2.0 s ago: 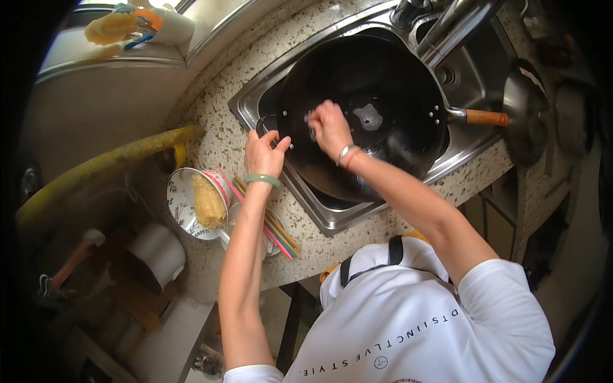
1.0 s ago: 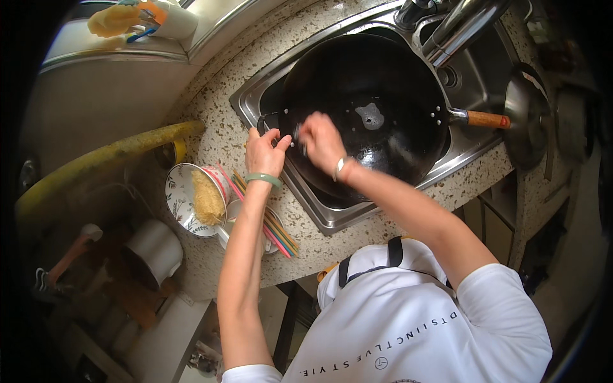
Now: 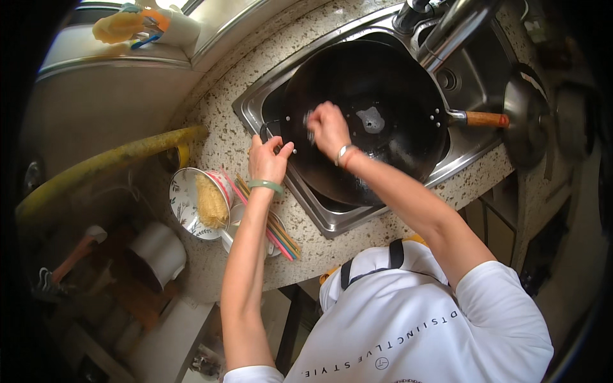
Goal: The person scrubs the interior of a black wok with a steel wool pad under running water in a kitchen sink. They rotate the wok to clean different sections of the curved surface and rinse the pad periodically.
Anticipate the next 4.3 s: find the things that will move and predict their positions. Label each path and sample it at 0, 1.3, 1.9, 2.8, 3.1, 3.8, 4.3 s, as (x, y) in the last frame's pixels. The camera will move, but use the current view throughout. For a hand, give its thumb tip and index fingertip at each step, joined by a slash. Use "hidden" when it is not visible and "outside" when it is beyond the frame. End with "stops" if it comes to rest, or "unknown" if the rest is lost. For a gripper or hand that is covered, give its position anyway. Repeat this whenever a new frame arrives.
steel wool pad: (310, 125) (304, 147) (307, 125) (301, 151) (311, 116) (314, 122) (317, 113)
right hand: (311, 124)/(314, 123) (310, 143)/(311, 139) (313, 128)/(312, 126) (309, 142)/(309, 138) (316, 119)/(316, 117) (324, 123)/(319, 118) (327, 111)/(322, 108)

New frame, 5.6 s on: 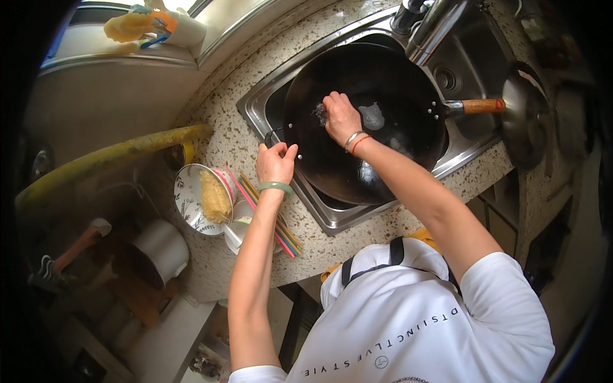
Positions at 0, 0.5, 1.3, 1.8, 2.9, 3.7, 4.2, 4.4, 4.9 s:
steel wool pad: (321, 114) (314, 131) (311, 122) (351, 117) (302, 140) (305, 123) (311, 119) (309, 139) (307, 128)
left hand: (295, 148)/(286, 152) (295, 149)/(285, 156) (295, 148)/(286, 157) (297, 145)/(287, 153) (294, 151)/(286, 157) (293, 154)/(286, 160) (293, 157)/(286, 166) (298, 162)/(289, 172) (299, 166)/(287, 171)
right hand: (330, 113)/(326, 109) (323, 129)/(320, 126) (318, 121)/(317, 118) (360, 123)/(356, 118) (309, 140)/(307, 137) (314, 121)/(309, 119) (316, 120)/(315, 117) (316, 141)/(314, 136) (314, 128)/(314, 124)

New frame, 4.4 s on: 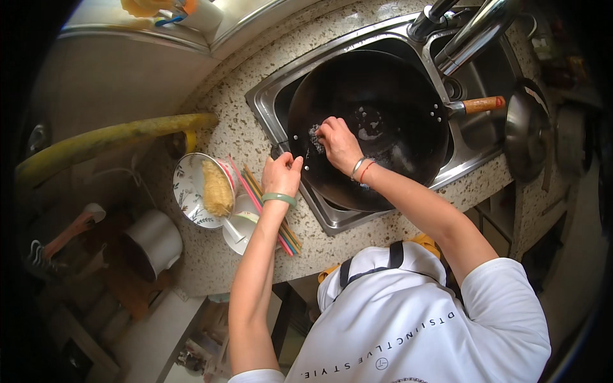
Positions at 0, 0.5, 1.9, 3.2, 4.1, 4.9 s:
steel wool pad: (316, 137) (315, 126) (307, 144) (315, 123) (323, 110) (310, 134)
left hand: (303, 159)/(292, 168) (304, 163)/(291, 167) (304, 163)/(285, 126) (307, 168)/(287, 127) (306, 166)/(285, 126) (304, 176)/(281, 129)
right hand: (322, 139)/(321, 134) (322, 126)/(322, 122) (315, 144)/(314, 143) (322, 121)/(322, 119) (330, 109)/(326, 105) (313, 150)/(314, 135)

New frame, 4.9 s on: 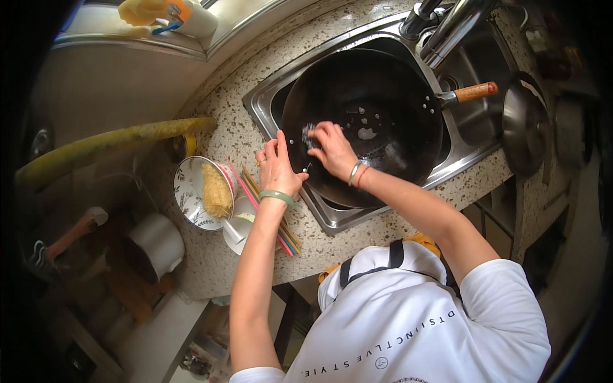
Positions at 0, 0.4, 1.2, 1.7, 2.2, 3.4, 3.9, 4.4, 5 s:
steel wool pad: (308, 135) (322, 121) (304, 123) (279, 155) (277, 156) (288, 141) (287, 138) (289, 144) (287, 136)
left hand: (303, 176)/(279, 131) (307, 178)/(282, 131) (302, 169)/(268, 138) (296, 161)/(260, 141) (297, 155)/(257, 139) (302, 167)/(266, 132) stops
right hand: (312, 150)/(312, 136) (331, 134)/(325, 129) (308, 134)/(308, 122) (285, 153)/(282, 148) (281, 155)/(277, 151) (291, 141)/(293, 136) (288, 137)/(294, 134) (288, 144)/(296, 141) (287, 136)/(295, 133)

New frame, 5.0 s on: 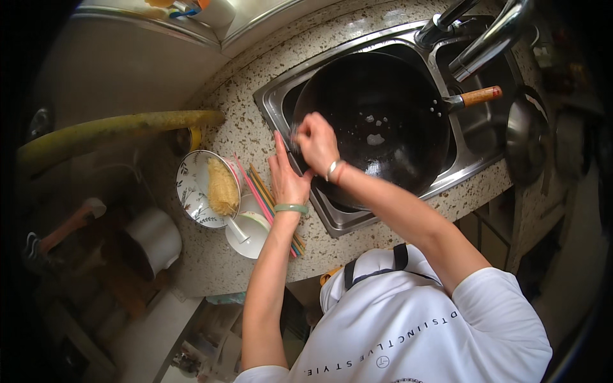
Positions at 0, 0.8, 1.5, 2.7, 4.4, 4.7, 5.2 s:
steel wool pad: (296, 135) (298, 141) (297, 146) (309, 152) (347, 178) (378, 160) (353, 119)
left hand: (311, 170)/(275, 132) (311, 170)/(279, 134) (312, 172)/(276, 136) (291, 152)/(286, 136) (304, 162)/(284, 133) (304, 163)/(284, 134) (298, 133)/(283, 114)
right hand: (295, 135)/(304, 132) (296, 141)/(306, 140) (296, 147)/(304, 145) (307, 155)/(316, 152) (368, 176)/(365, 173) (380, 166)/(376, 159) (355, 131)/(356, 119)

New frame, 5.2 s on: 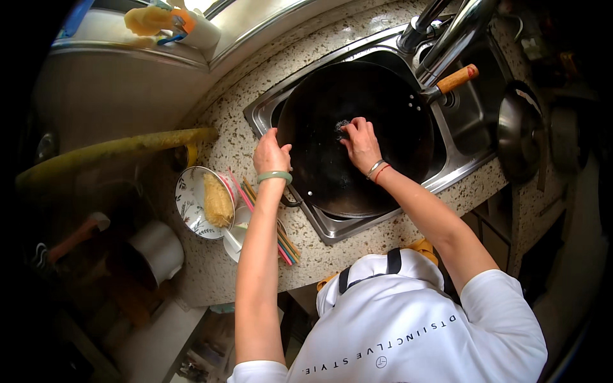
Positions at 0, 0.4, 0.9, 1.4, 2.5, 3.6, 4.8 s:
black wok with wooden handle: (355, 138) (361, 139) (366, 138) (368, 142) (381, 147) stops
steel wool pad: (342, 129) (322, 140) (317, 112) (312, 139) (321, 130) (312, 120) (311, 158)
left hand: (289, 146)/(274, 128) (295, 155)/(281, 148) (298, 151)/(285, 154) (303, 159)/(287, 159) (320, 168)/(305, 166) (331, 175)/(314, 173) (327, 174)/(311, 171)
right hand: (345, 140)/(344, 129) (325, 153)/(324, 137) (321, 124)/(322, 121) (318, 144)/(319, 140) (324, 140)/(326, 135) (315, 126)/(316, 121) (316, 155)/(318, 150)

